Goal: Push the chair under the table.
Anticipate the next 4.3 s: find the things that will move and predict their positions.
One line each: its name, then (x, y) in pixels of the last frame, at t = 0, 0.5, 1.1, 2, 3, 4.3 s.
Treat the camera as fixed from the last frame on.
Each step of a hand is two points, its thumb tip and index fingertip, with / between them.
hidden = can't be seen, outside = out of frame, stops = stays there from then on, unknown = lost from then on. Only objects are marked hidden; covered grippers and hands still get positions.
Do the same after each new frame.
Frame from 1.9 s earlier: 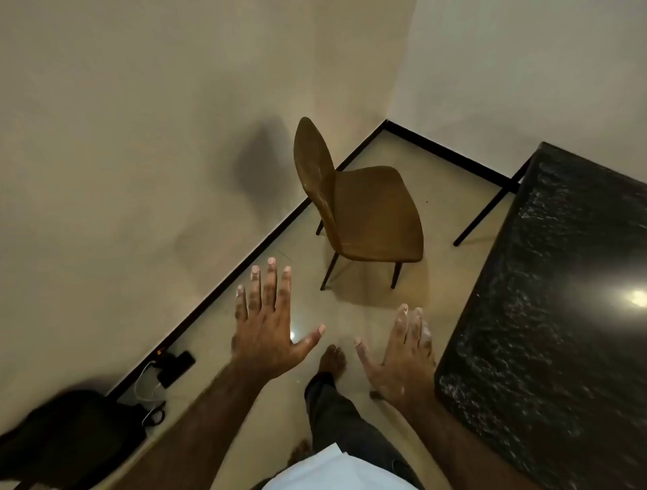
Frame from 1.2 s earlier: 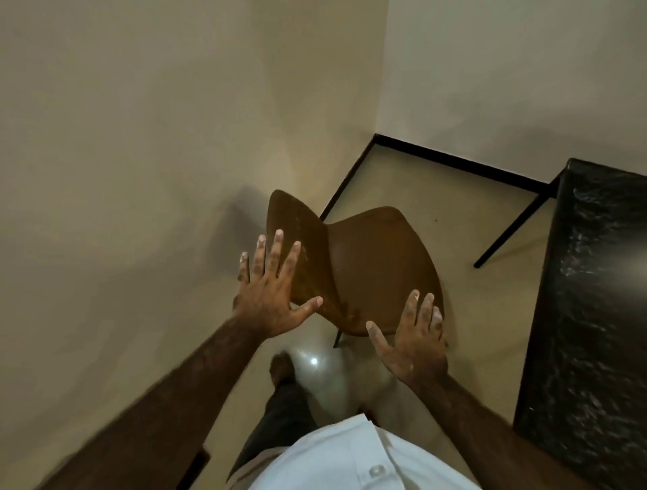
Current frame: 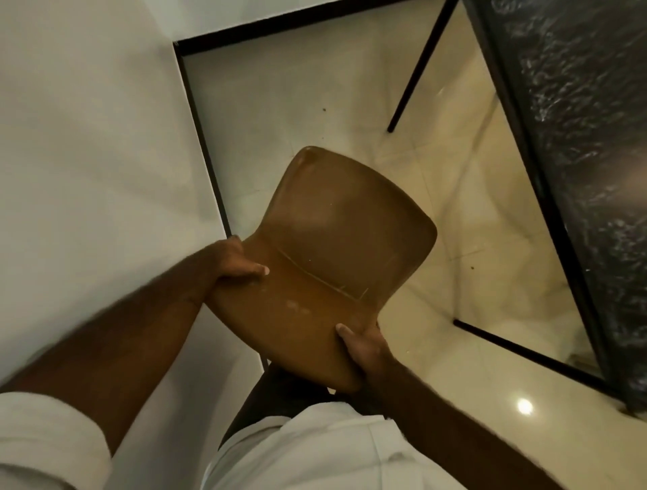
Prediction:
brown chair with black legs: (323, 273) (326, 261) (420, 217) (468, 198) (472, 195) (489, 195)
left hand: (271, 271)/(244, 251) (269, 254)/(245, 246) (390, 170)/(369, 165) (474, 122)/(461, 114) (470, 123)/(456, 120) (505, 169)/(517, 147)
right hand: (334, 317)/(361, 322) (354, 319)/(361, 326) (447, 288)/(445, 299) (504, 251)/(488, 269) (506, 248)/(490, 267) (515, 194)/(535, 212)

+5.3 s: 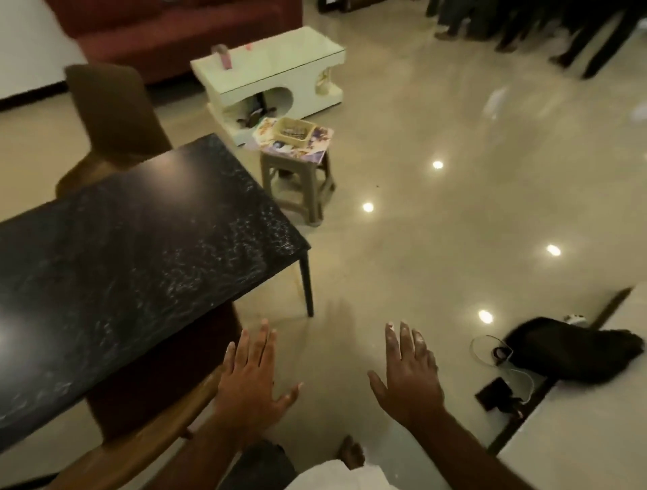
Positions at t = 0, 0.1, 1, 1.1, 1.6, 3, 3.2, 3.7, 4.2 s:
left hand: (306, 380)/(273, 326) (340, 365)/(311, 312) (431, 170)/(411, 140) (434, 155)/(414, 126) (445, 94)/(424, 68) (348, 10)/(322, 6) outside/(306, 3) (274, 8)/(247, 10) (220, 9)/(194, 13)
right hand: (369, 376)/(392, 334) (405, 366)/(431, 328) (476, 175)/(501, 158) (475, 158)/(499, 142) (470, 95)/(488, 75) (356, 2)/outside outside outside outside

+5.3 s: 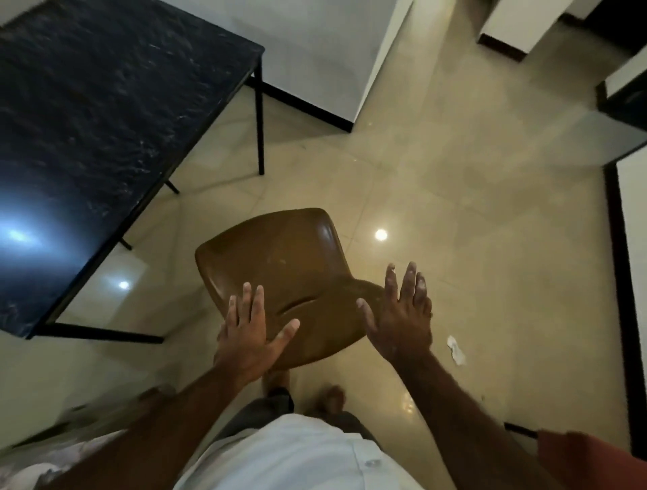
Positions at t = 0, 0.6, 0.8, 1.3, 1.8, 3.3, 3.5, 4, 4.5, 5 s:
brown chair with black legs: (291, 288) (291, 288) (295, 296) (296, 296) (273, 252) (226, 197) (228, 199) (225, 200) (226, 199) (211, 197)
left hand: (296, 321)/(258, 283) (295, 321)/(240, 308) (283, 323)/(227, 325) (268, 336)/(262, 347) (239, 290)/(240, 295) (193, 209)/(194, 220) (196, 212)/(196, 223) (195, 215)/(199, 227) (195, 207)/(202, 215) (247, 166)/(196, 177)
right hand: (360, 299)/(393, 268) (353, 295)/(364, 262) (351, 296)/(369, 271) (357, 293)/(369, 298) (338, 228)/(346, 232) (246, 129)/(252, 132) (247, 132)/(253, 133) (248, 135)/(252, 135) (249, 137)/(254, 142) (248, 150)/(223, 132)

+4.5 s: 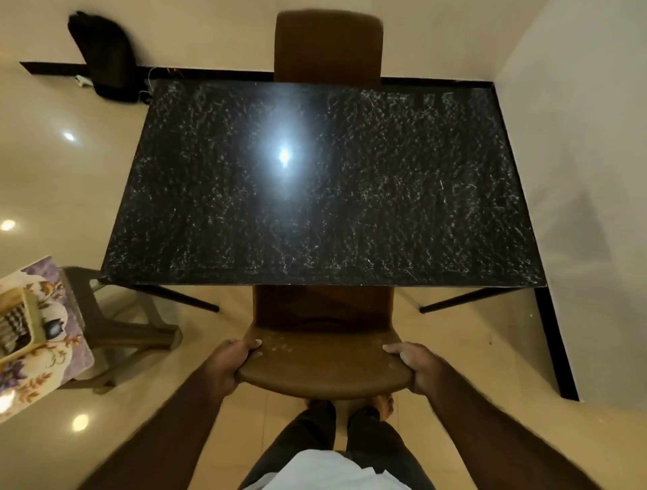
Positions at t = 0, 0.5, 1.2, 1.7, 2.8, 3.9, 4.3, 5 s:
brown chair with black legs: (323, 335) (315, 325) stops
left hand: (260, 344)/(260, 351) (311, 402)/(284, 335) (308, 400)/(284, 332) (314, 408)/(286, 355) outside outside outside outside
right hand: (384, 351)/(383, 358) (331, 395)/(354, 335) (328, 402)/(350, 339) (336, 409)/(360, 356) outside outside outside outside

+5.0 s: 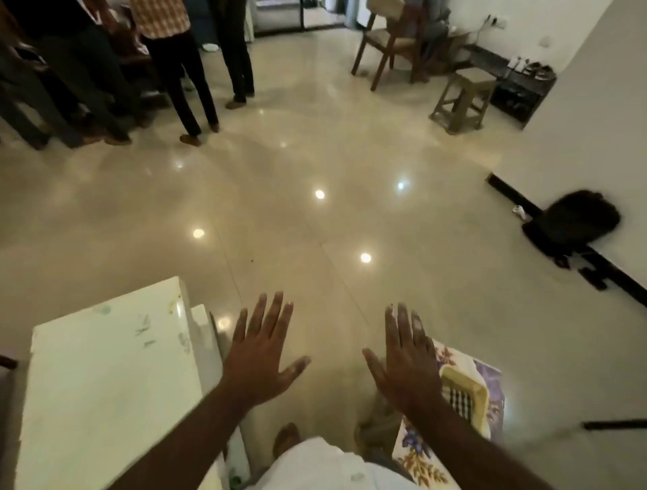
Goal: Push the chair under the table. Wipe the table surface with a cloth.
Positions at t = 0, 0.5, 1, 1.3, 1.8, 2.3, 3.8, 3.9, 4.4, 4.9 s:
left hand: (308, 356)/(287, 303) (365, 256)/(357, 220) (440, 203)/(444, 175) (478, 180)/(490, 161) (560, 213)/(592, 203) outside (598, 354)/(618, 409) (572, 354)/(581, 404) (528, 370)/(523, 412) (529, 381)/(526, 423)
right hand: (366, 351)/(391, 312) (406, 269)/(432, 250) (473, 225)/(509, 218) (503, 212)/(543, 211) (577, 246)/(621, 264) outside (550, 346)/(524, 366) (539, 350)/(509, 366) (505, 372)/(492, 390) (491, 390)/(471, 391)

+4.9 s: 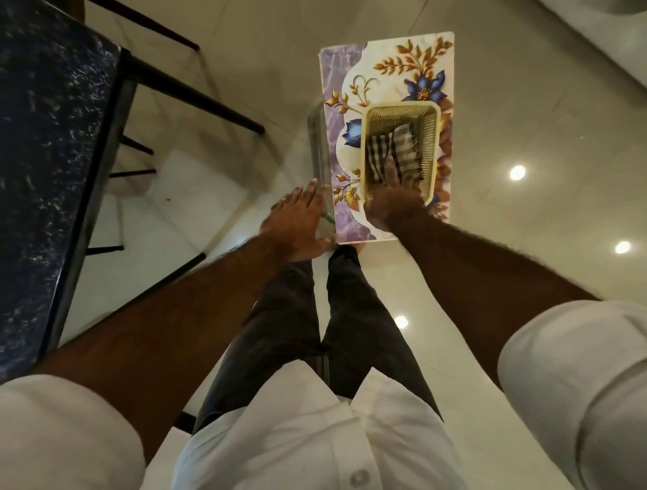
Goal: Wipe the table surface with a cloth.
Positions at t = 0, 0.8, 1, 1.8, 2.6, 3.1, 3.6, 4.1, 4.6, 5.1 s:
folded checkered cloth: (394, 155) (368, 190) (307, 198) (62, 79) (58, 73) (50, 146) (67, 165) (70, 145) (49, 142) (18, 168)
left hand: (338, 238)/(324, 183) (294, 244)/(251, 184) (236, 263)/(171, 207) (61, 234)/outside (57, 229)/outside (59, 228)/outside (62, 229)/outside (49, 249)/outside (72, 269)/outside (63, 271)/outside
right hand: (364, 206)/(379, 193) (362, 193)/(363, 174) (305, 199)/(300, 194) (26, 153)/outside (7, 132)/outside (15, 205)/outside (36, 226)/(2, 158) (20, 205)/outside (10, 206)/outside outside

